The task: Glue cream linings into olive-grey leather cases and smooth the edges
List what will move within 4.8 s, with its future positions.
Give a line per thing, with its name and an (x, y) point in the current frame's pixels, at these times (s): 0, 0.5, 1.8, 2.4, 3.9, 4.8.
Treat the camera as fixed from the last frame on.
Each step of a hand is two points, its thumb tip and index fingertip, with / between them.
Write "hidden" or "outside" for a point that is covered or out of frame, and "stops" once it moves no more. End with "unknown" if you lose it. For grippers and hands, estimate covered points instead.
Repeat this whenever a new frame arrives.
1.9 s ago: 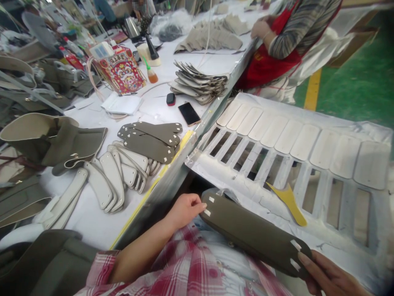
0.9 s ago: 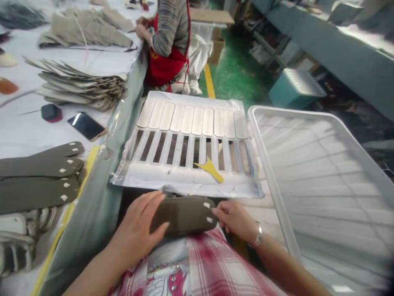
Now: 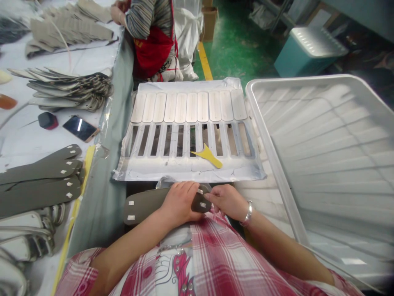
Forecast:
olive leather case with white-tabbed oval base: (166, 206) (167, 205) (170, 205) (158, 204) (155, 203) (161, 207)
left hand: (201, 213)/(200, 188) (202, 212)/(201, 187) (200, 223)/(194, 185) (118, 210)/(117, 214) (115, 210)/(115, 198) (159, 223)/(152, 192)
right hand: (205, 195)/(212, 205) (206, 196)/(213, 206) (203, 196)/(208, 185) (136, 221)/(129, 193) (152, 219)/(147, 190) (166, 213)/(171, 189)

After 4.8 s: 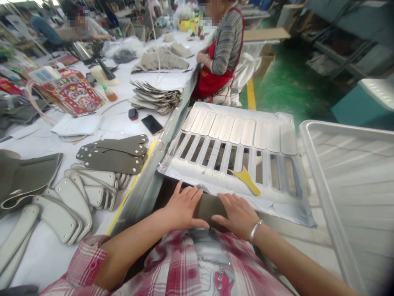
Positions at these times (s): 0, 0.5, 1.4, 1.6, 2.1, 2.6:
left hand: (208, 222)/(204, 192) (199, 221)/(202, 192) (186, 228)/(192, 209) (180, 227)/(187, 210) (178, 198)/(179, 188) (225, 232)/(239, 197)
right hand: (213, 216)/(219, 197) (202, 228)/(199, 201) (241, 240)/(234, 220) (252, 239)/(244, 220) (249, 213)/(245, 205) (253, 214)/(236, 216)

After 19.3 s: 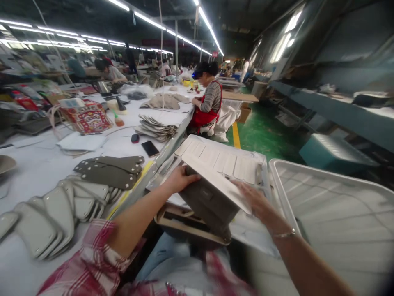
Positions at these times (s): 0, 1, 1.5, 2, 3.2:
olive-grey leather case shell: (194, 224) (190, 231) (188, 233) (183, 237) (193, 230)
cream oval lining insert: (215, 183) (198, 190) (191, 212) (186, 224) (197, 222)
left hand: (201, 177)/(196, 175) (171, 205)/(177, 188) (163, 214)/(160, 202) (159, 214)/(161, 205) (193, 234)/(211, 237)
right hand: (243, 186)/(233, 183) (208, 211)/(210, 189) (201, 228)/(197, 206) (201, 241)/(191, 218) (228, 228)/(218, 220)

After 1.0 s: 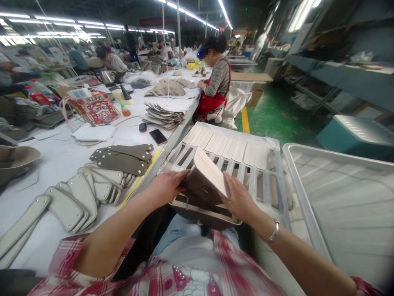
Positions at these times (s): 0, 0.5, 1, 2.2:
olive-grey leather case shell: (203, 210) (201, 213) (197, 216) (205, 210)
cream oval lining insert: (211, 173) (203, 194) (198, 205) (209, 204)
left hand: (184, 187)/(189, 171) (177, 196)/(173, 185) (172, 196)/(173, 188) (206, 213)/(224, 217)
right hand: (220, 193)/(223, 172) (214, 208)/(209, 189) (213, 220)/(203, 200) (240, 209)/(230, 202)

